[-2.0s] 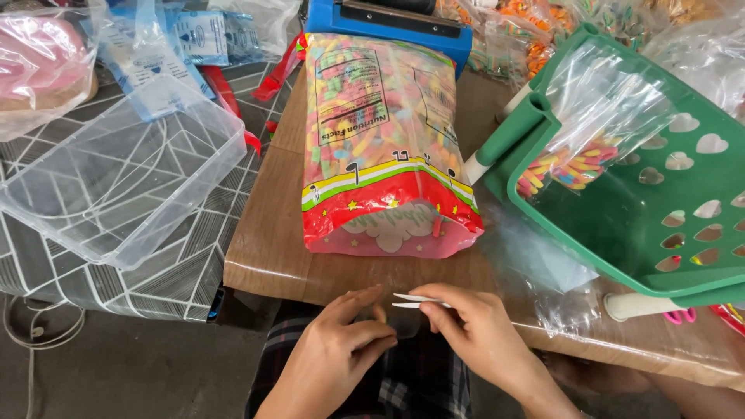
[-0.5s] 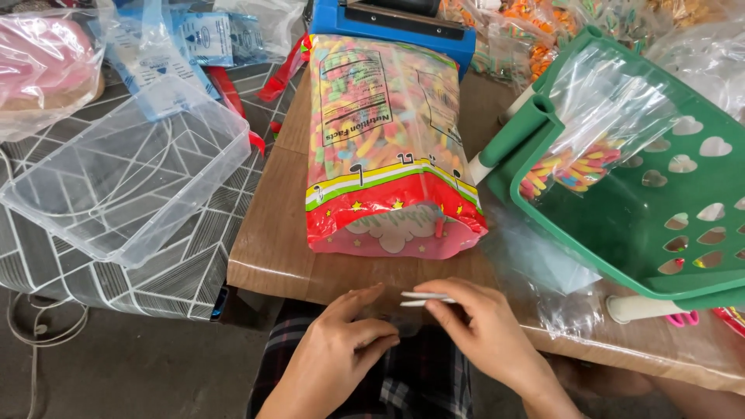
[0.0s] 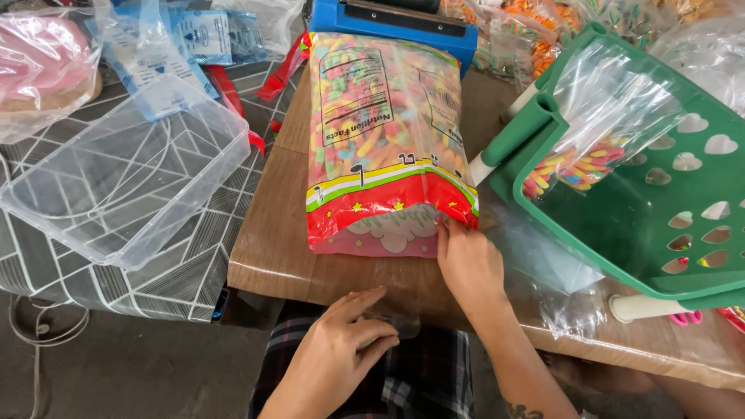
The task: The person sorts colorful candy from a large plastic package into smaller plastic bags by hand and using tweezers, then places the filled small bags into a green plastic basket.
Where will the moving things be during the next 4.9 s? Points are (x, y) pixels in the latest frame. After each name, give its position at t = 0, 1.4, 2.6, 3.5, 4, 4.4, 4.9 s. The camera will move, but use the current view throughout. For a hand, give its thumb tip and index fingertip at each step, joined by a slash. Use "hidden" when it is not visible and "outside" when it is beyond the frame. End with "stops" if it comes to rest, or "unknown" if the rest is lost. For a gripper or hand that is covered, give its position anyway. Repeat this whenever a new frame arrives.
white plastic tweezers: (441, 223) (430, 221) hidden hidden (426, 305) (450, 233) (452, 223)
blue and pink gummy worm: hidden hidden hidden hidden (387, 293) (379, 334) (376, 334)
right hand: (440, 231)/(449, 236) (444, 228)/(439, 221) (416, 232)/(403, 226) (377, 204)/(381, 178) (427, 304)/(419, 296) (455, 249)/(459, 232) (453, 226)/(460, 231)

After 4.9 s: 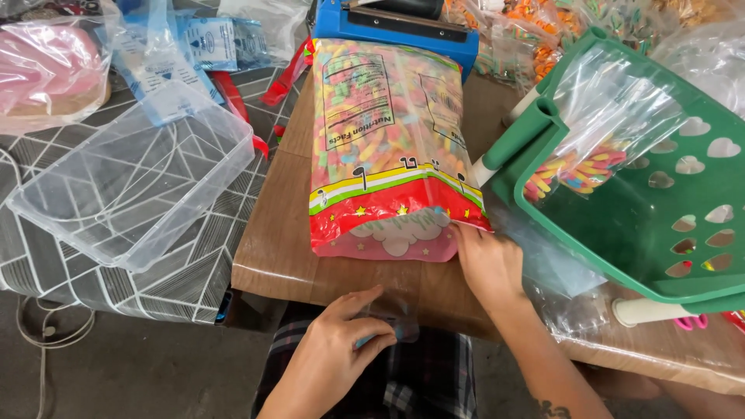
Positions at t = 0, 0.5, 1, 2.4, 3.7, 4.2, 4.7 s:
white plastic tweezers: (454, 226) (457, 286) (523, 325) (646, 340) (671, 333) (608, 381) (573, 376)
small clear plastic bag: (391, 324) (393, 325) (451, 342) (643, 172) (608, 150) stops
small clear plastic bag: hidden hidden hidden hidden (540, 308) (563, 305) (527, 330)
blue and pink gummy worm: (440, 218) (420, 277) (432, 322) hidden hidden hidden hidden
left hand: (390, 339)/(390, 338) (394, 340)/(394, 336) (442, 351)/(441, 349) (686, 157)/(709, 160) (499, 317)/(517, 307) (530, 334)/(538, 276) (550, 355)/(544, 355)
right hand: (455, 229)/(462, 234) (458, 287)/(450, 280) (552, 329)/(532, 323) (632, 326)/(634, 339) (647, 324)/(661, 341) (589, 338)/(602, 357) unknown

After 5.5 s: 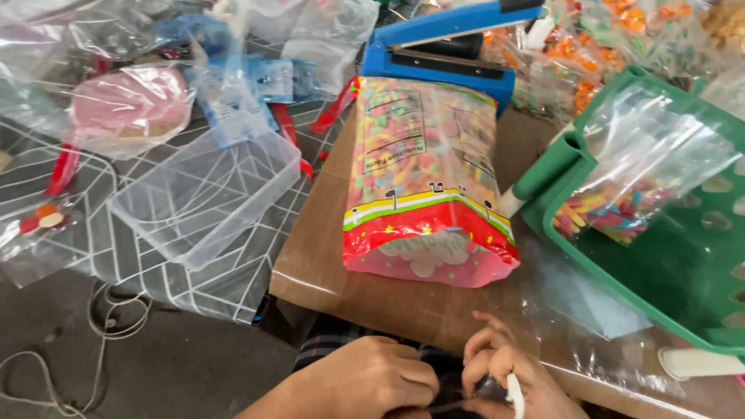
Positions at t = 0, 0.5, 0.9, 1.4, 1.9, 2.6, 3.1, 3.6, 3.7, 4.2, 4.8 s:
white plastic tweezers: (514, 395) (464, 276) (455, 268) (444, 258) (432, 247) (451, 269) (456, 300) (430, 279) (439, 294) (454, 265) (454, 316)
small clear plastic bag: (448, 406) hidden hidden hidden (431, 355) (424, 350) (410, 344) (406, 343) stops
yellow and orange gummy worm: hidden hidden hidden hidden (406, 268) (406, 268) (406, 268) (409, 272) (411, 287) hidden hidden
yellow and red gummy worm: hidden hidden hidden hidden hidden (427, 251) (427, 251) (427, 251) (427, 251) (426, 249) (393, 341)
left hand: (437, 415)/(414, 402) (403, 358)/(395, 350) (385, 372)/(386, 376) (408, 381)/(401, 380) (422, 375)/(421, 376) (417, 356)/(416, 353) (403, 357)/(404, 355) (400, 352)/(398, 352) (400, 347)/(400, 347) (406, 349)/(407, 346) (409, 348)/(412, 343)
right hand: (458, 399)/(488, 387) (493, 285)/(478, 296) (459, 219)/(467, 221) (443, 222)/(449, 206) (446, 256)/(442, 244) (457, 276)/(460, 271) (466, 310)/(469, 300) (434, 287)/(437, 283) (444, 300)/(446, 292) (470, 273)/(468, 270) (469, 314)/(465, 308)

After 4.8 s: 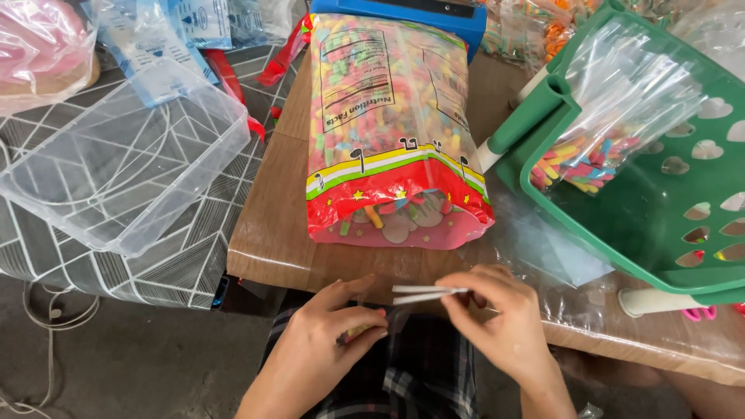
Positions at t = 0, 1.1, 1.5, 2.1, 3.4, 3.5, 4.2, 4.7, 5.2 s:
white plastic tweezers: (428, 293) (438, 279) (404, 218) (417, 274) (365, 222) (362, 222) (363, 214) (414, 291) (395, 219)
left hand: (381, 332)/(384, 327) (382, 327)/(383, 322) (383, 329)/(383, 323) (382, 328)/(385, 324) (377, 327)/(377, 323) (375, 326)/(376, 321) (379, 328)/(379, 325) (380, 325)/(384, 321) (374, 319)/(378, 314)
right hand: (444, 290)/(440, 284) (453, 282)/(449, 278) (437, 218)/(417, 222) (435, 276)/(432, 267) (368, 226)/(370, 225) (369, 224)/(368, 222) (373, 221)/(379, 229) (425, 290)/(420, 286) (401, 215)/(406, 210)

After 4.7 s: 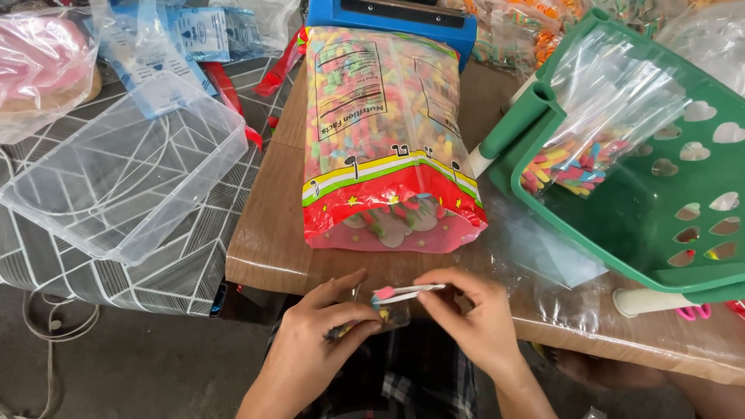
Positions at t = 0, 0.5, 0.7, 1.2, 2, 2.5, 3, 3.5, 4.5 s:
white plastic tweezers: (410, 292) (391, 221) (386, 222) (436, 266) (419, 289) (397, 208) (405, 210) (415, 289) (438, 303)
small clear plastic bag: (378, 317) (370, 308) (369, 308) (369, 314) (363, 315) (364, 312) (369, 312) (364, 314) (379, 327)
green and red gummy worm: hidden hidden hidden hidden (378, 289) (344, 326) (347, 326) hidden hidden
green and red gummy worm: hidden hidden hidden hidden hidden hidden hidden (372, 298) (384, 322)
right hand: (420, 291)/(416, 287) (397, 218)/(402, 213) (390, 220)/(395, 217) (445, 270)/(444, 260) (440, 288)/(434, 278) (400, 210)/(410, 212) (403, 207)/(411, 212) (427, 282)/(423, 276) (458, 305)/(451, 291)

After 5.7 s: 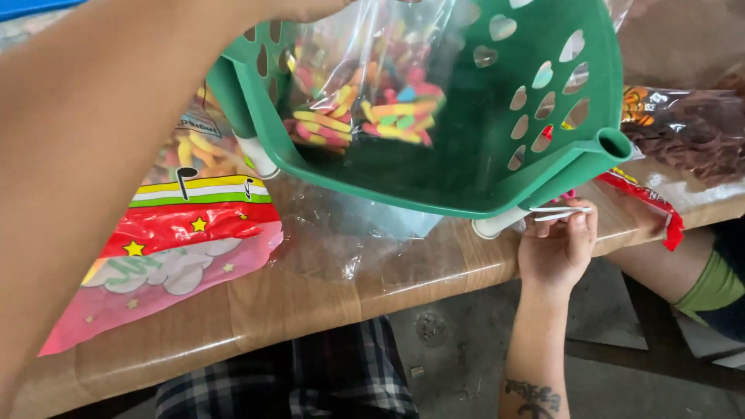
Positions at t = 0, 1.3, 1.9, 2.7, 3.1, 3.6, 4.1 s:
white plastic tweezers: (560, 213) (553, 215) (551, 211) (324, 254) (158, 286) (148, 321) (136, 361)
small clear plastic bag: hidden hidden (338, 269) (236, 398) outside (103, 415) outside
left hand: (464, 101)/(472, 82) (405, 140)/(429, 139) (303, 311)/(325, 303) outside outside outside outside
right hand: (583, 216)/(574, 207) (576, 217)/(569, 208) (572, 216)/(562, 209) outside (178, 289)/(165, 280) (163, 251)/(170, 260) (149, 361)/(145, 344)

